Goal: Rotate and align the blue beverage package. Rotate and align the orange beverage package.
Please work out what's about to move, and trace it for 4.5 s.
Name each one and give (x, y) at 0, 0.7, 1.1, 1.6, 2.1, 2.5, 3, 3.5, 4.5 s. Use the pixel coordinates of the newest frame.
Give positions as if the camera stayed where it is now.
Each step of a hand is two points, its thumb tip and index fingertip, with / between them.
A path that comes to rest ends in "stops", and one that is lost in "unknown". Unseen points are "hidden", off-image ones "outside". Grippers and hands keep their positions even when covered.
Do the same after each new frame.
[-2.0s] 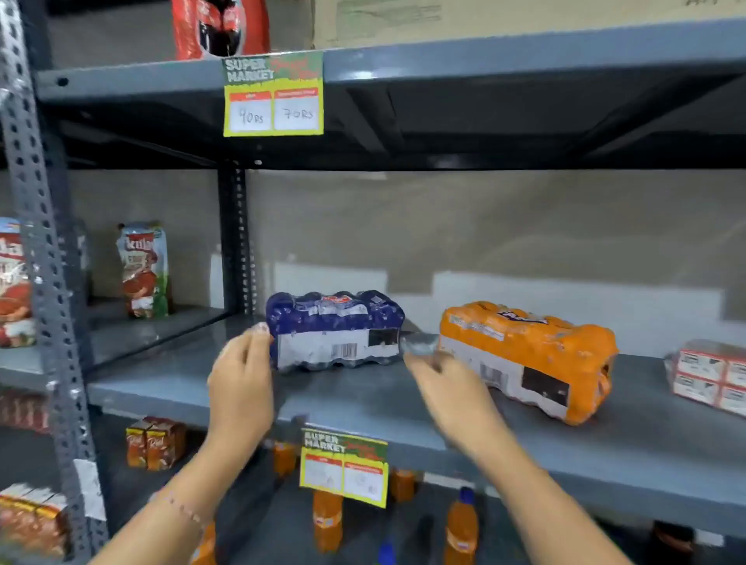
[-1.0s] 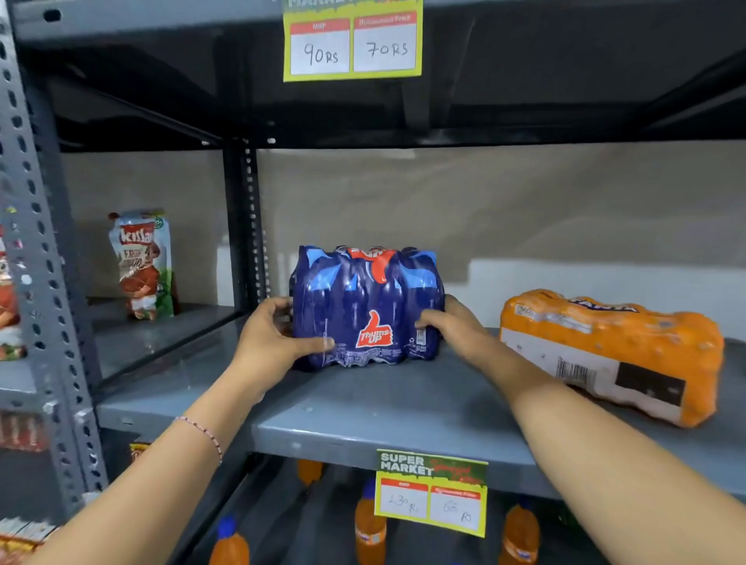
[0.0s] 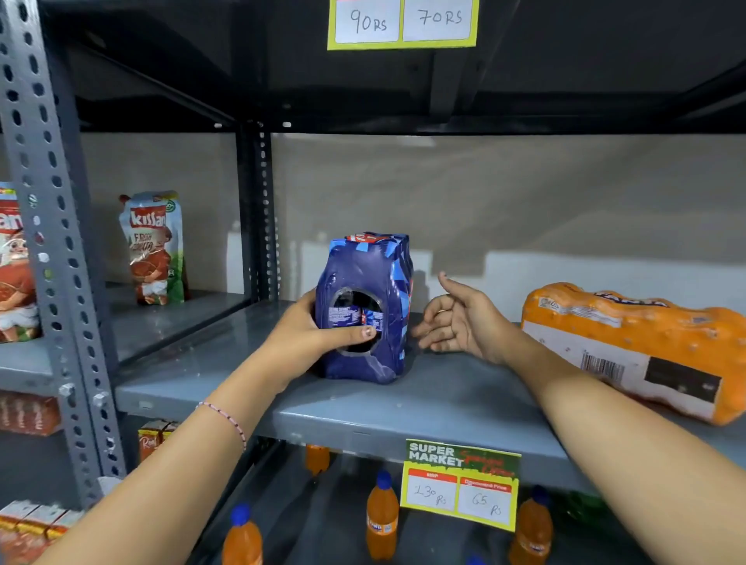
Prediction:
blue Thums Up bottle pack: (364, 308) (373, 290) (372, 296) (365, 315) (330, 324) (292, 320) stops
orange Fanta bottle pack: (639, 352) (639, 352) (639, 352) (639, 352) (639, 352) (627, 347) (633, 324) (629, 319) (616, 333)
left hand: (372, 338)/(353, 301) (339, 293)/(314, 297) (338, 319)/(312, 291) (314, 350)/(293, 311) (315, 343)/(289, 306) (545, 326)/(563, 317) (537, 268)/(542, 288) (551, 245)/(570, 268) (615, 187)/(623, 241)
right hand: (437, 277)/(429, 323) (421, 299)/(429, 299) (408, 317)/(425, 314) (406, 349)/(427, 338) (489, 308)/(496, 350) (635, 287)/(649, 311) (634, 279)/(657, 257) (627, 314)/(640, 271) (593, 360)/(657, 281)

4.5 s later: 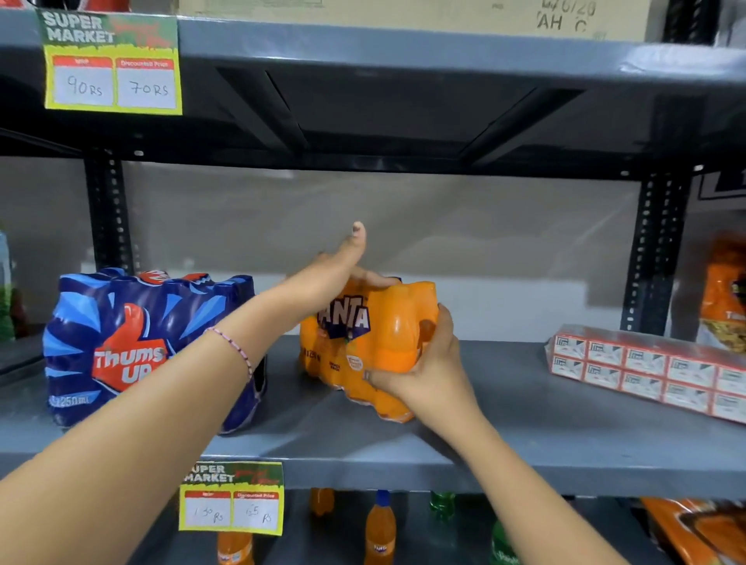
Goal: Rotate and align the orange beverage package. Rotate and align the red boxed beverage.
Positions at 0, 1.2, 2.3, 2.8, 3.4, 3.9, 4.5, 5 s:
orange Fanta bottle pack: (368, 346) (389, 342) (392, 353) (384, 352) (403, 357) stops
red Maaza juice carton pack: (650, 372) (650, 372) (650, 372) (650, 372) (642, 375) (633, 370) (677, 381) (697, 382)
left hand: (362, 225)/(393, 267) (339, 362)/(317, 344) (339, 421)/(316, 353) (350, 437)/(323, 363) (612, 386)/(611, 339) (570, 332)/(571, 338) (588, 312)/(588, 354) (595, 306)/(616, 358)
right hand: (356, 371)/(427, 299) (438, 378)/(445, 355) (449, 397)/(461, 365) (434, 395)/(452, 371) (668, 328)/(683, 360) (673, 355)/(711, 348) outside/(739, 365) outside/(687, 360)

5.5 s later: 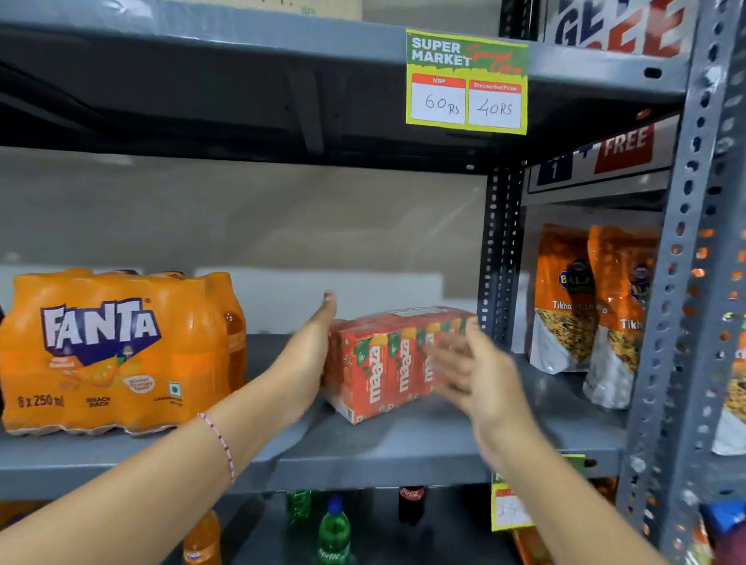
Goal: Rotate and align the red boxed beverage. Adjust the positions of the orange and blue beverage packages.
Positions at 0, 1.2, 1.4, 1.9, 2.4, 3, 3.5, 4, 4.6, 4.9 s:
orange Fanta bottle pack: (121, 352) (121, 352) (121, 352) (121, 352) (121, 352) (121, 352) (125, 350) (174, 359) (200, 358) (202, 358)
red Maaza juice carton pack: (399, 361) (393, 367) (392, 374) (400, 382) (447, 384) (447, 385) (397, 379) stops
left hand: (336, 292)/(363, 330) (309, 310)/(328, 328) (296, 315)/(323, 326) (299, 322)/(319, 327) (362, 325)/(369, 332) (363, 338)/(346, 319) (46, 353)/(50, 349) (101, 403)/(93, 369) (125, 400)/(114, 369) (126, 410)/(115, 371)
right hand: (463, 324)/(430, 337) (458, 323)/(447, 333) (463, 326)/(455, 338) (470, 330)/(460, 341) (533, 330)/(519, 357) (549, 343)/(551, 332) (150, 402)/(211, 366) (208, 414)/(267, 385) (240, 419)/(296, 384) (241, 421)/(290, 390)

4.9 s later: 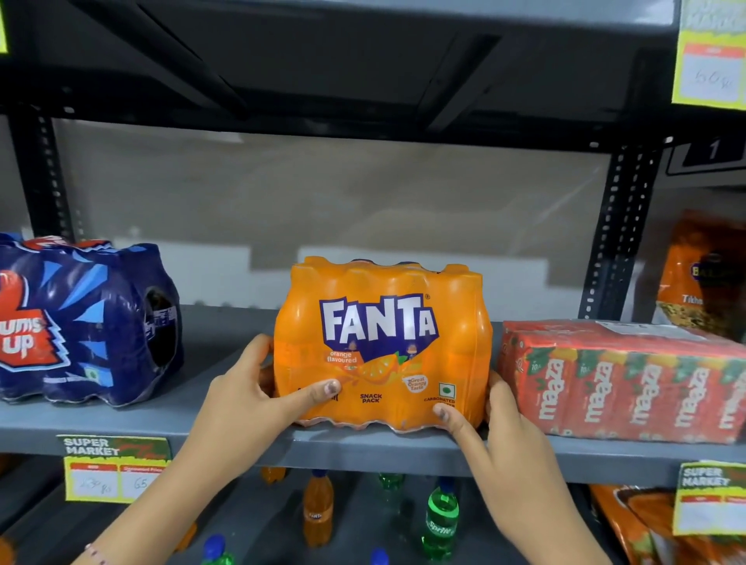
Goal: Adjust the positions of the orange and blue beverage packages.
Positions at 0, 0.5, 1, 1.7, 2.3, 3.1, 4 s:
blue Thums Up bottle pack: (70, 322) (70, 322) (73, 322) (145, 336) (160, 334) (145, 335) (134, 337)
left hand: (335, 392)/(303, 352) (218, 349)/(193, 307) outside/(10, 304) (51, 321)/(95, 303) (53, 330)/(99, 302) (239, 393)/(144, 289) (314, 372)/(303, 350)
right hand: (439, 409)/(459, 379) (441, 408)/(489, 356) (156, 405)/(196, 336) (146, 405)/(234, 328) (189, 402)/(251, 336) (326, 417)/(415, 316) (420, 386)/(486, 339)

